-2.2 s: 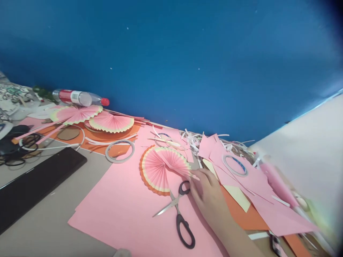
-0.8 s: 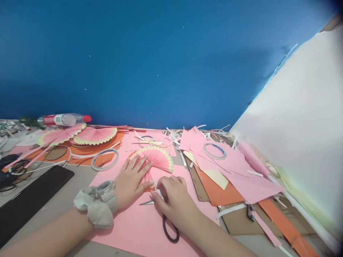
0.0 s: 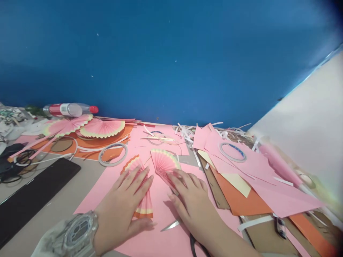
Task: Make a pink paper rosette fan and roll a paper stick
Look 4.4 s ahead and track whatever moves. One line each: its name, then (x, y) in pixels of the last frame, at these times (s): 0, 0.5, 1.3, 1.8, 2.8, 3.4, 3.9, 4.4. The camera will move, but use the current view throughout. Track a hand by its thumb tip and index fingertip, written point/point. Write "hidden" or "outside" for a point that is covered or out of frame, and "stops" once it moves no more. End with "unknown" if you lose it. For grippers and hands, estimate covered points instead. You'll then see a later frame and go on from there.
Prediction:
pink pleated fan with orange and yellow edge: (138, 187) (140, 189) (132, 183) (130, 179) (129, 182) (134, 189) (138, 199) (139, 203)
pink pleated fan with yellow edge: (165, 166) (157, 169) (165, 199) (165, 201) (164, 200) (167, 188) (167, 198) (167, 200)
black-handled scissors: (185, 224) (178, 229) (187, 232) stops
left hand: (151, 217)/(154, 176) (152, 212)/(153, 175) (159, 228)/(163, 185) (158, 226)/(161, 185) (156, 214)/(158, 179) (143, 183)/(140, 161) (149, 207)/(148, 169) (149, 205)/(151, 173)
right hand: (171, 192)/(167, 175) (167, 206)/(159, 182) (180, 184)/(174, 174) (160, 152)/(157, 152) (165, 185)/(160, 171) (165, 197)/(158, 177) (164, 207)/(156, 179) (163, 202)/(153, 183)

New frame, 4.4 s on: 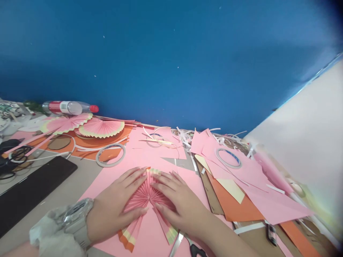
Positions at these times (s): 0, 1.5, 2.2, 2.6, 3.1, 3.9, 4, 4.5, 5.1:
pink pleated fan with orange and yellow edge: (135, 206) (135, 206) (136, 205) (135, 206) (136, 205) (137, 205) (137, 206) (136, 206) (137, 191)
left hand: (145, 208)/(148, 175) (145, 212)/(150, 179) (146, 207)/(150, 179) (147, 207)/(151, 178) (147, 210)/(150, 177) (150, 216)/(153, 179) (149, 216)/(154, 179) (148, 210)/(151, 177) (116, 155)/(113, 159)
right hand: (158, 205)/(149, 185) (156, 210)/(149, 185) (158, 204)/(151, 184) (157, 207)/(149, 184) (155, 211)/(148, 185) (156, 213)/(149, 184) (158, 208)/(151, 184) (162, 204)/(155, 191) (164, 201)/(158, 193)

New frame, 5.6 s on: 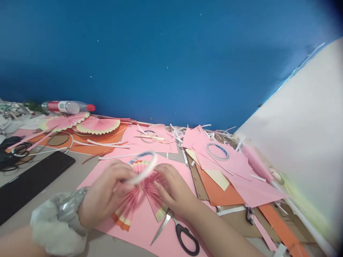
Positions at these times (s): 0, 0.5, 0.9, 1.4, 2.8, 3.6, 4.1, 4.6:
white tape roll: (141, 168) (166, 183) (172, 162) (173, 157) (153, 164) (149, 175) (163, 181) (160, 183)
thin pale paper strip: (115, 157) (115, 157) (115, 157) (127, 152) hidden hidden hidden hidden
left hand: (132, 184)/(135, 184) (155, 196)/(161, 198) (149, 179)/(158, 177) (117, 154)/(113, 161) (157, 182)/(162, 167) (155, 191)/(149, 197) (156, 202)/(162, 199) unknown
right hand: (157, 184)/(151, 170) (161, 201)/(153, 175) (167, 182)/(162, 176) (168, 175)/(163, 172) (160, 181)/(152, 181) (166, 179)/(161, 162) (171, 170)/(166, 166) (167, 178)/(165, 160)

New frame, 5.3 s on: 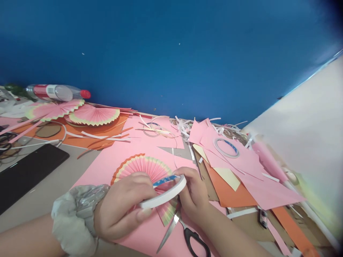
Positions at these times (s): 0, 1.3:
white tape roll: (163, 191) (143, 168)
left hand: (153, 212)/(156, 212) (147, 181)/(156, 185)
right hand: (177, 179)/(174, 170) (166, 214)/(158, 181)

